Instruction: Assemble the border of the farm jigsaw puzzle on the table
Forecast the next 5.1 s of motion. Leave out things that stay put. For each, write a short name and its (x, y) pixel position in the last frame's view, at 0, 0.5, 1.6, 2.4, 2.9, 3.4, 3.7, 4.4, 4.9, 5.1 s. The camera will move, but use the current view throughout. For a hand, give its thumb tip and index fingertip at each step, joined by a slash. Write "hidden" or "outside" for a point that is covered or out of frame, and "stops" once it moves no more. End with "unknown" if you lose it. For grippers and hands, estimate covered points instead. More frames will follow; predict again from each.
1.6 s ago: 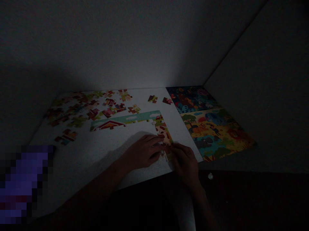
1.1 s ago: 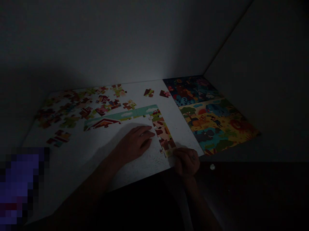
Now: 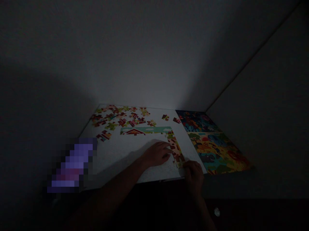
green and red jigsaw edge piece: (152, 123) (152, 123) (152, 123) (153, 123) (154, 123) (153, 122) (152, 121) (149, 115) (147, 117) (148, 118)
left hand: (169, 156)/(173, 154) (138, 131)/(140, 127) (149, 129)/(147, 126) (159, 122)/(152, 121) (157, 123)/(153, 122) (154, 124)/(155, 118) (153, 122)/(153, 119) (147, 117)/(148, 115) (146, 118)/(148, 115) (146, 120)/(148, 116)
right hand: (188, 166)/(184, 167) (186, 152)/(182, 150) (171, 121)/(168, 120) (170, 122)/(167, 120) (170, 122)/(167, 120) (170, 122)/(167, 120) (170, 122)/(167, 120) (164, 126)/(165, 124) stops

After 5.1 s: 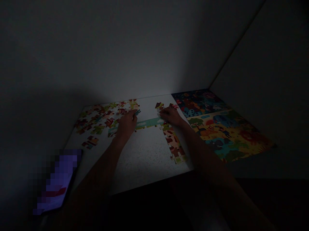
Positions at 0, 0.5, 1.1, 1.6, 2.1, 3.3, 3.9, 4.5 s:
green and red jigsaw edge piece: (138, 112) (145, 135) (150, 149) (150, 149) (150, 151) (168, 157) stops
left hand: (134, 115)/(137, 110) (142, 139)/(147, 133) (147, 155)/(152, 148) (151, 154)/(147, 141) (153, 155)/(149, 144) (169, 163)/(169, 154) (172, 164)/(172, 155) (171, 164)/(173, 156)

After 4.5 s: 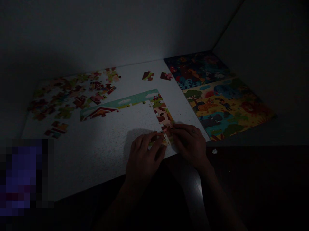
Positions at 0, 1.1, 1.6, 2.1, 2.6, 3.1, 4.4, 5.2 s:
green and red jigsaw edge piece: (160, 140) (160, 140) (158, 140) (142, 149) stops
left hand: (162, 146)/(164, 138) (160, 148)/(164, 140) (158, 145)/(155, 131) (138, 154)/(137, 141) (135, 155)/(135, 141) (140, 158)/(136, 144) (92, 101)/(93, 97) (107, 105)/(109, 99)
right hand: (175, 136)/(170, 131) (175, 135)/(171, 131) (175, 136)/(170, 131) (174, 136)/(169, 133) (166, 100)/(164, 99) (131, 88)/(128, 85) (162, 81)/(160, 77) (154, 84)/(152, 79)

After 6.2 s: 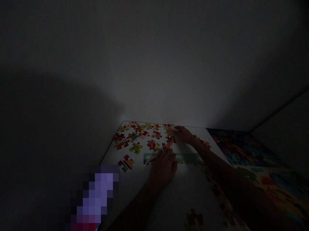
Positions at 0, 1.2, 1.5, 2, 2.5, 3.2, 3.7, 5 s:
green and red jigsaw edge piece: (195, 221) (195, 221) (195, 221) (195, 221) (194, 225) (193, 215) (194, 216) (203, 220)
red fence jigsaw edge piece: (170, 127) (177, 125) (201, 152) (216, 200) (219, 189) (208, 218) (205, 215) (217, 221)
left hand: (175, 162)/(176, 155) (174, 161)/(176, 156) (174, 161)/(176, 155) (195, 211)/(198, 198) outside/(201, 217) (196, 228)/(197, 210) (197, 228)/(197, 211) outside/(212, 212)
right hand: (174, 131)/(174, 129) (178, 127)/(181, 124) (202, 153)/(202, 147) (223, 202)/(217, 192) (226, 191)/(219, 184) (214, 213)/(207, 204) (206, 211)/(206, 207) (245, 220)/(240, 214)

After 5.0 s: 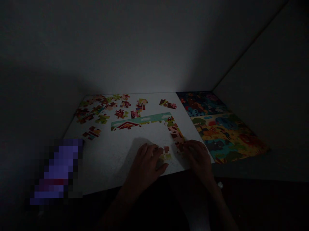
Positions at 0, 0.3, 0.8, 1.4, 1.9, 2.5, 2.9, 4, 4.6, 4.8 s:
green and red jigsaw edge piece: (160, 156) (162, 154) (167, 153) (170, 153) (170, 154) (170, 154) (169, 155) (163, 156) stops
red fence jigsaw edge piece: (167, 153) (168, 152) (173, 152) (176, 151) (177, 152) (177, 152) (176, 152) (170, 154) stops
left hand: (163, 161)/(164, 149) (168, 158)/(169, 147) (173, 156)/(173, 146) (177, 156)/(176, 148) (177, 157)/(176, 148) (175, 158)/(177, 148) (170, 159)/(170, 148) (164, 161)/(163, 151) stops
right hand: (185, 148)/(183, 145) (183, 149)/(180, 146) (183, 148)/(180, 145) (183, 148)/(180, 145) (183, 148)/(180, 145) (183, 148)/(180, 145) (183, 149)/(180, 146) (177, 156)/(173, 149) stops

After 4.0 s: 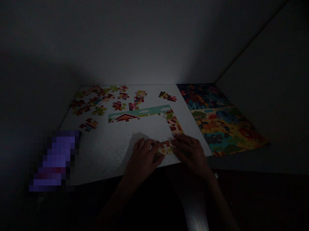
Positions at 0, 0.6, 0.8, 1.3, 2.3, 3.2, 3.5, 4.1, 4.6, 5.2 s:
left hand: (162, 154)/(161, 144) (162, 155)/(162, 145) (162, 155)/(163, 145) (162, 156)/(164, 147) (160, 158)/(163, 150) (134, 119)/(130, 109) (136, 120)/(130, 108) (134, 119)/(130, 109) (133, 117)/(130, 110) (129, 117)/(129, 109)
right hand: (175, 150)/(171, 143) (175, 150)/(171, 143) (175, 150)/(171, 143) (175, 150)/(171, 143) (178, 147)/(172, 143) (176, 145)/(172, 143) (170, 114)/(169, 112) (171, 99)/(169, 96) (172, 99)/(171, 94) (175, 98)/(172, 93)

